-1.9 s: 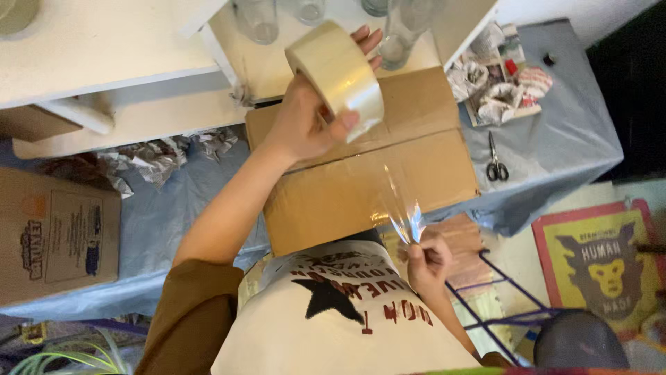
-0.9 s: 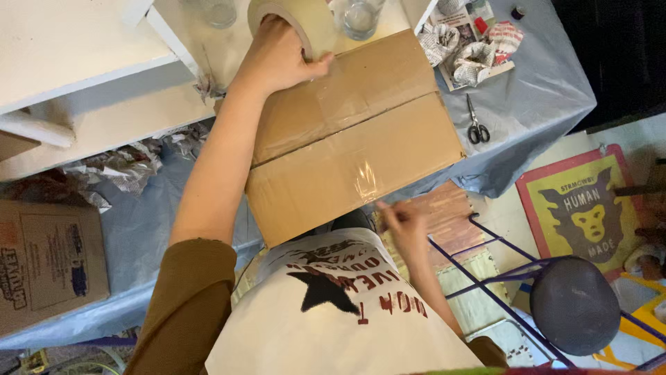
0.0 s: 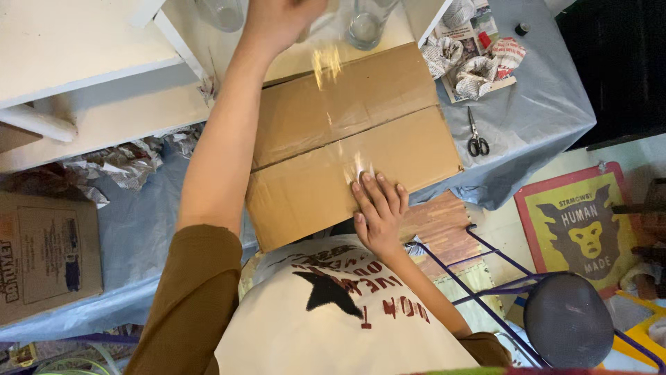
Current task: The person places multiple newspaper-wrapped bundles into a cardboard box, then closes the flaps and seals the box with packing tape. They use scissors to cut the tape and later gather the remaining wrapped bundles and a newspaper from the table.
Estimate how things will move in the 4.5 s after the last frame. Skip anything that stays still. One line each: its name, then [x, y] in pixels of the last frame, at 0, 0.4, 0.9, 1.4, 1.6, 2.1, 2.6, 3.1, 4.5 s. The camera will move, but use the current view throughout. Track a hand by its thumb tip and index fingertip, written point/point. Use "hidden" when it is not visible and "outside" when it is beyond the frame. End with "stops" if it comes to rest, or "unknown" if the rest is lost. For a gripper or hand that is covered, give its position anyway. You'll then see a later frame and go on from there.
roll of clear packing tape: [317, 12] [303, 7] [294, 8] outside outside [303, 5] [287, 17] outside outside
closed brown cardboard box: [349, 144] [349, 144] [349, 144] [349, 144] [345, 145] [337, 148] [337, 150] [335, 149] [345, 128]
black-handled scissors: [476, 136] [476, 136] [476, 136] [476, 136] [476, 136] [476, 136] [476, 136] [476, 136] [526, 88]
left hand: outside [331, 42]/[323, 14] [329, 33]/[317, 3] [309, 4]/outside [319, 11]/outside [330, 43]/[325, 7] outside [308, 16]/outside [323, 17]/outside
right hand: [359, 207]/[356, 184] [345, 183]/[343, 148] [311, 120]/[310, 72] [310, 127]/[310, 74] [304, 125]/[307, 75] [293, 109]/[303, 75] [296, 113]/[307, 83] [292, 114]/[301, 79] [515, 91]/[521, 89]

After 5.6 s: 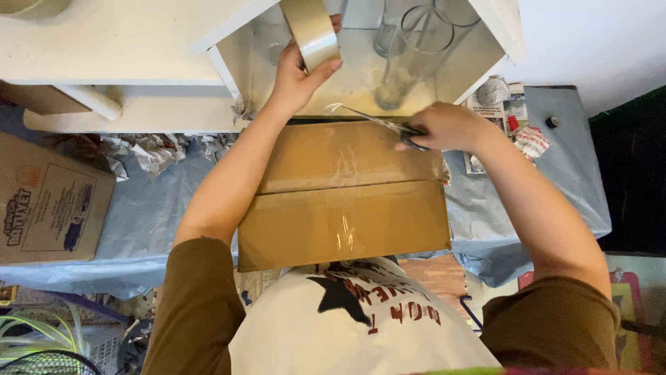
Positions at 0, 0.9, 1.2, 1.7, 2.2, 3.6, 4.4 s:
roll of clear packing tape: [310, 31] [260, 101] [175, 125] [149, 139] [139, 141] [271, 170] [262, 172]
black-handled scissors: [393, 127] [466, 204] hidden hidden hidden hidden hidden
left hand: [340, 64]/[336, 29] [289, 146]/[286, 110] [210, 164]/[187, 128] [159, 165]/[151, 133] [160, 179]/[148, 140] [271, 167]/[272, 158] [258, 172]/[266, 147]
right hand: [399, 150]/[421, 138] [457, 203]/[463, 208] [488, 130]/[487, 138] [310, 116]/[335, 122] [265, 153]/[255, 124] [307, 162]/[308, 160] [289, 152]/[273, 145]

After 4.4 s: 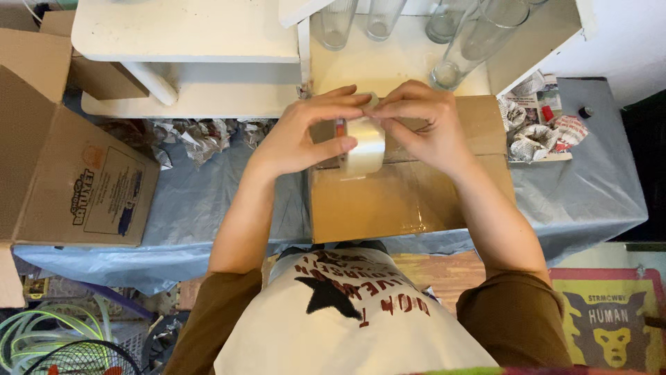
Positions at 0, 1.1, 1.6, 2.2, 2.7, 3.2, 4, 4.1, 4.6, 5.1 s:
roll of clear packing tape: [360, 138] [358, 137] [283, 109] outside outside stops
closed brown cardboard box: [410, 169] [410, 169] [410, 169] [410, 169] [408, 169] [390, 176] [263, 185] [262, 192] [192, 182] [161, 203]
left hand: [357, 137]/[365, 113] [365, 130]/[356, 103] [306, 151]/[260, 116] [233, 35]/outside [301, 125]/[309, 108] [287, 126]/[298, 115] [151, 226]/[154, 211] [187, 239]/[189, 231] [192, 198]/[191, 201] [281, 225]/[248, 237]
right hand: [381, 120]/[371, 111] [382, 123]/[382, 102] [376, 200]/[373, 162] [521, 195]/[521, 184] [473, 156]/[462, 150] [451, 165]/[437, 159] [318, 211]/[306, 216] [318, 213]/[306, 218] [290, 173]/[284, 168] [356, 199]/[350, 192]

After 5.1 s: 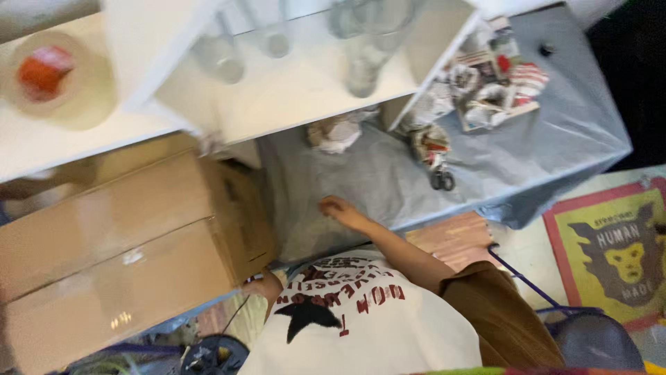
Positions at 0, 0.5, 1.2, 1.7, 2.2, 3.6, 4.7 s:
open-topped newspaper bundle: [488, 106] [488, 106] [473, 120] [453, 110] stops
red-and-white newspaper bundle: [529, 79] [529, 79] [529, 79] [529, 79] [529, 76] [514, 126] hidden
brownish newspaper bundle with orange print: [430, 145] [430, 145] [430, 138] [426, 135] [427, 140] [420, 152] [281, 142]
left hand: [254, 252]/[226, 274] [392, 183]/[379, 174] [434, 135]/[420, 135] [439, 128]/[430, 132] [443, 135]/[412, 140] [420, 149]/[408, 151] [271, 111]/[276, 109]
right hand: [321, 207]/[315, 200] [503, 123]/[506, 125] [482, 103]/[467, 103] [469, 89]/[469, 92] [563, 61]/[554, 79] [523, 117]/[507, 113] [255, 79]/[262, 69]

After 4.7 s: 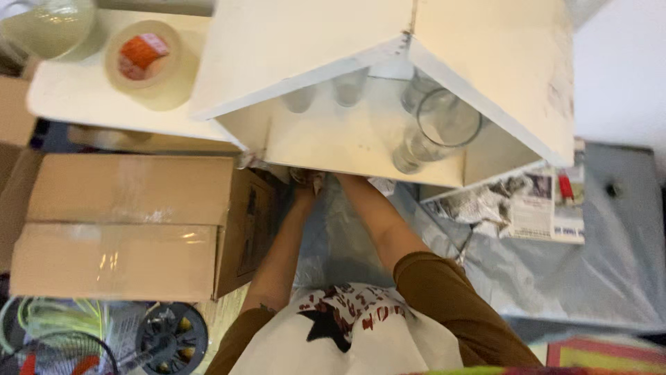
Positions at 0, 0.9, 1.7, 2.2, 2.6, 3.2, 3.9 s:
round text-printed newspaper bundle: [458, 206] [458, 206] [466, 208] [466, 187] [468, 197] [467, 204] [460, 216]
small round pale newspaper bundle: [555, 151] [555, 151] [555, 147] [517, 175] [509, 179] [519, 174] [546, 190]
left hand: [312, 149]/[318, 148] [387, 233]/[382, 224] [471, 208]/[468, 208] [476, 179]/[453, 192] [473, 190]/[459, 188] [470, 197]/[463, 193] [453, 209]/[458, 203]
right hand: [309, 120]/[320, 111] [539, 183]/[538, 179] [545, 138]/[583, 140] [508, 186]/[540, 158] [502, 187]/[520, 155] [500, 181]/[529, 143] [565, 192]/[548, 175]

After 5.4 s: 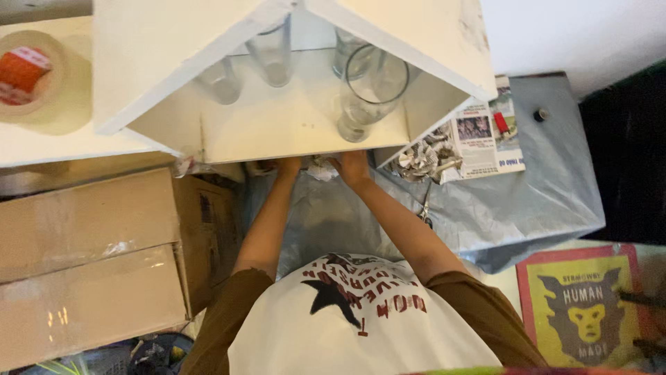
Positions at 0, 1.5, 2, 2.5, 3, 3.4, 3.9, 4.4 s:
black-handled scissors: [426, 208] [426, 208] [426, 208] [426, 208] [426, 208] [421, 218] [441, 227] [557, 214]
red lighter: [501, 124] [552, 139] [565, 145] stops
folded newspaper with photos: [485, 130] [485, 130] [485, 130] [483, 125] [527, 103] [484, 137] stops
left hand: [306, 130]/[283, 109] [407, 226]/[407, 217] [413, 216]/[411, 213] [416, 212]/[418, 207] [424, 218]/[421, 213] [417, 226]/[418, 219] [436, 228]/[435, 222] [484, 175]/[483, 169]
right hand: [321, 154]/[332, 123] [545, 142]/[566, 123] [465, 175]/[463, 157] [488, 149]/[486, 146] [545, 145]/[548, 140] [408, 227]/[416, 225] [440, 241]/[442, 245] [546, 215]/[547, 217]

